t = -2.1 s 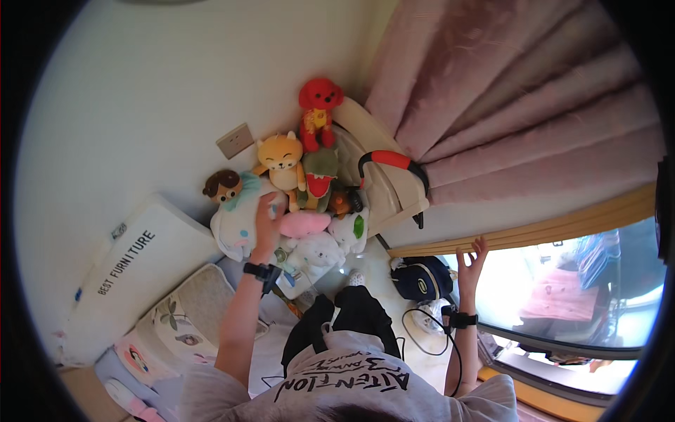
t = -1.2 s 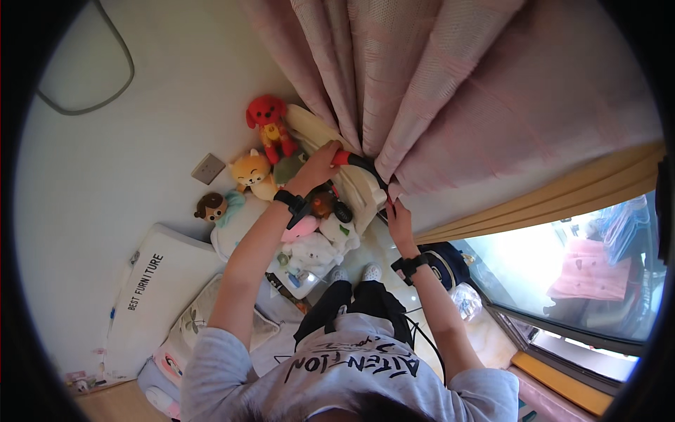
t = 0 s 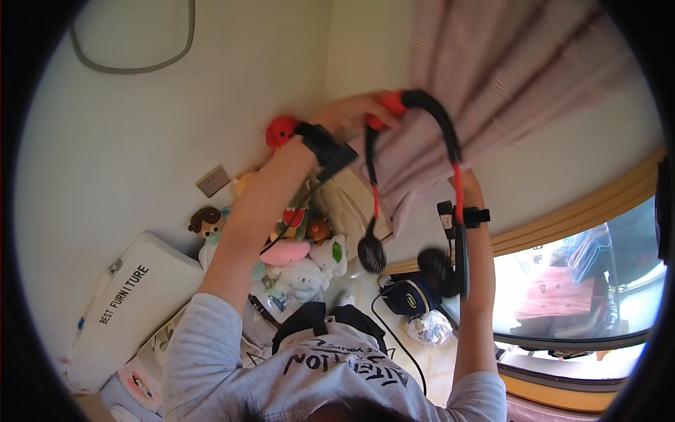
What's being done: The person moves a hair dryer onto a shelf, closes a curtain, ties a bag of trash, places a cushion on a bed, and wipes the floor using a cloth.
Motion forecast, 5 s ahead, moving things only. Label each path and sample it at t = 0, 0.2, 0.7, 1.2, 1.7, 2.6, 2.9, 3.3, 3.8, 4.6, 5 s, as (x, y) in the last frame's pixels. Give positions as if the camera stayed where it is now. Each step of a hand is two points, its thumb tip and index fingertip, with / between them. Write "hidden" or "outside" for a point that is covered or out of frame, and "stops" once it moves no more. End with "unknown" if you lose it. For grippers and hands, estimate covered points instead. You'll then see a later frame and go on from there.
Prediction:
red and black neck fan: (411, 116) (462, 174) (465, 209) (405, 177) (398, 228) (435, 168) (447, 183) (415, 165) (363, 192) hidden hidden
pink curtain: (496, 90) (564, 137) (566, 291) (497, 167) (494, 165) (522, 191) (527, 186) (516, 185) (540, 184) hidden hidden
left hand: (395, 122)/(409, 105) (446, 189)/(461, 177) (455, 217)/(480, 201) (390, 191)/(415, 164) (383, 240)/(394, 209) (421, 176)/(430, 164) (435, 197)/(444, 182) (406, 182)/(411, 166) (346, 206)/(361, 178) (416, 224)/(425, 218) (409, 217)/(423, 203)
right hand: (443, 160)/(441, 143) (472, 185)/(475, 168) (549, 288)/(557, 276) (489, 228)/(493, 216) (458, 258)/(470, 241) (416, 295)/(413, 295) (379, 246)/(382, 236) (373, 232)/(375, 224) (432, 312)/(428, 300) unknown

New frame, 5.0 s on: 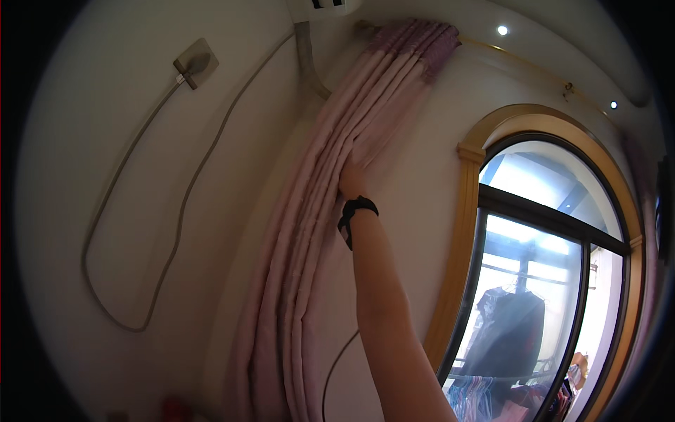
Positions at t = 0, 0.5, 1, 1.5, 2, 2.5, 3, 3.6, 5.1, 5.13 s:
pink curtain: (322, 211) (361, 325) (342, 397) (331, 384) (329, 385) (362, 403) (346, 421) (347, 418) (324, 401) (324, 401)
right hand: (345, 171)/(349, 153) (427, 277)/(434, 256) outside outside outside outside outside outside outside outside

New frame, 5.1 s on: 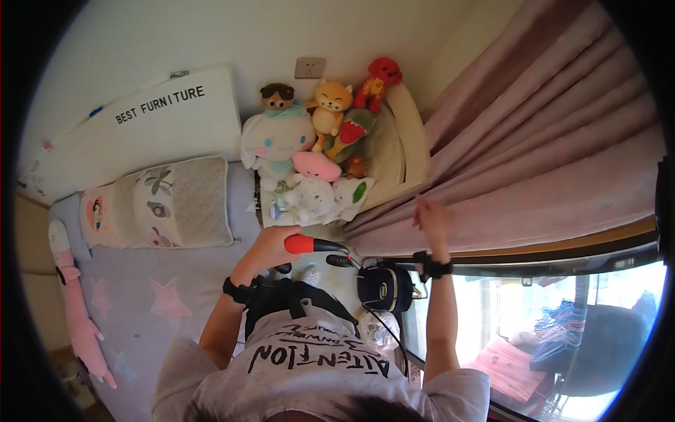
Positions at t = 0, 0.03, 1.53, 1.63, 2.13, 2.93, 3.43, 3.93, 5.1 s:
red and black neck fan: (313, 245) (315, 244) (410, 52) (422, 54) (414, 87) (406, 108) stops
left hand: (299, 251)/(301, 236) (300, 250)/(302, 236) (409, 54)/(399, 49) (422, 58)/(410, 51) (418, 91)/(408, 87) (405, 119)/(397, 120) (395, 126)/(394, 116) (388, 180)/(395, 188) (542, 57)/(533, 40)
right hand: (416, 202)/(413, 210) (412, 208)/(410, 212) (412, 164)/(425, 152) (406, 173)/(417, 160) (383, 185)/(392, 171) (369, 200)/(377, 185) (367, 213)/(376, 200) (418, 201)/(411, 181) (581, 265)/(610, 265)

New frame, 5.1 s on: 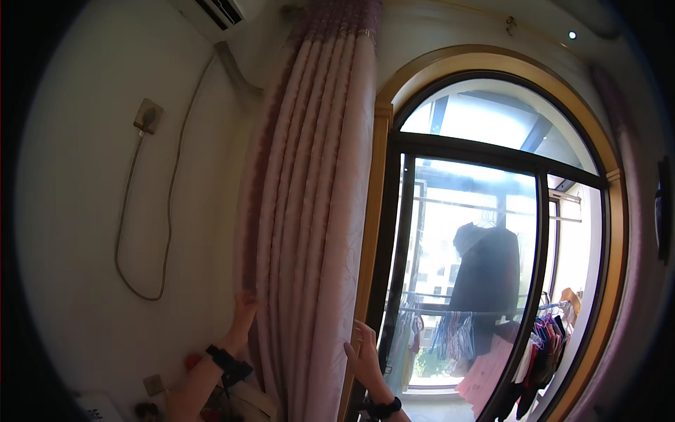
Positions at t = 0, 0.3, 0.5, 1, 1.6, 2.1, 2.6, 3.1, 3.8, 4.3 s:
pink curtain: (311, 211) (303, 262) (311, 304) (321, 329) (309, 365) (303, 357) outside stops
left hand: (257, 300)/(250, 290) (249, 316)/(239, 311) (246, 305)/(236, 310) (247, 353)/(252, 348) (280, 377)/(271, 361) (273, 384)/(276, 381) (240, 327)/(241, 325) outside outside outside
right hand: (349, 342)/(356, 324) (335, 365)/(356, 348) (327, 371)/(353, 354) (326, 373)/(332, 367) (295, 392)/(326, 377) (303, 403)/(320, 390) (328, 370)/(325, 365) outside outside outside

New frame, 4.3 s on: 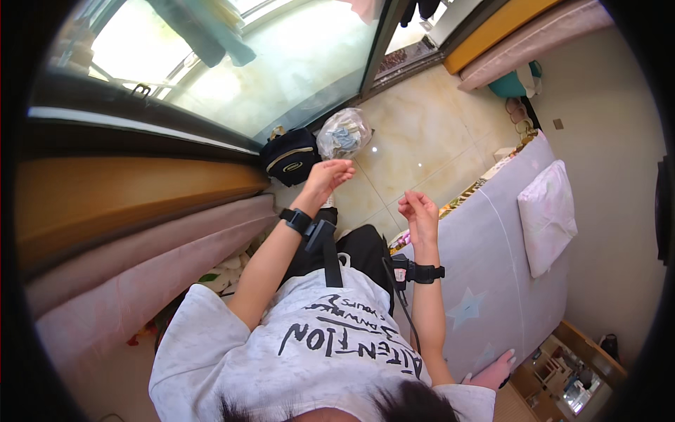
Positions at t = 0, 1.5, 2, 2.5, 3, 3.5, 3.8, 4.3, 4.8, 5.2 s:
left hand: (346, 162)/(351, 162) (334, 166)/(324, 173) (321, 159)/(323, 159) (324, 122)/(324, 124) (326, 124)/(326, 124) (328, 122)/(331, 123) (337, 128)/(340, 130) (325, 119)/(326, 119) (324, 112)/(322, 115) (322, 124)/(321, 124)
right hand: (410, 193)/(406, 193) (363, 135)/(367, 134) (364, 124)/(362, 127) (363, 104)/(364, 109) (351, 107)/(351, 108) (349, 108)/(350, 106) (338, 134)/(339, 123) (378, 181)/(376, 178) (421, 219)/(418, 217) (413, 234)/(418, 229)

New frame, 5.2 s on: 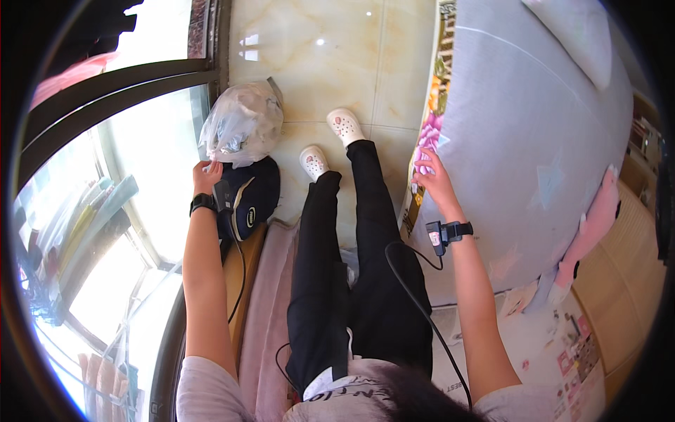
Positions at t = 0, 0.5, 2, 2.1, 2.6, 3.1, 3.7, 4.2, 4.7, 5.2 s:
left hand: (206, 162)/(207, 160) (228, 191)/(235, 197) (222, 192)/(235, 200) (224, 158)/(229, 164) (277, 158)/(284, 156) (401, 204)/(402, 199) (400, 219)/(399, 220) (453, 144)/(451, 141) outside outside
right hand: (416, 170)/(416, 154) (434, 249)/(430, 249) (496, 139)/(498, 125) (497, 135)/(496, 121) outside outside (186, 67)/(193, 59) (185, 123)/(189, 136) (247, 146)/(250, 141) (291, 130)/(308, 141)

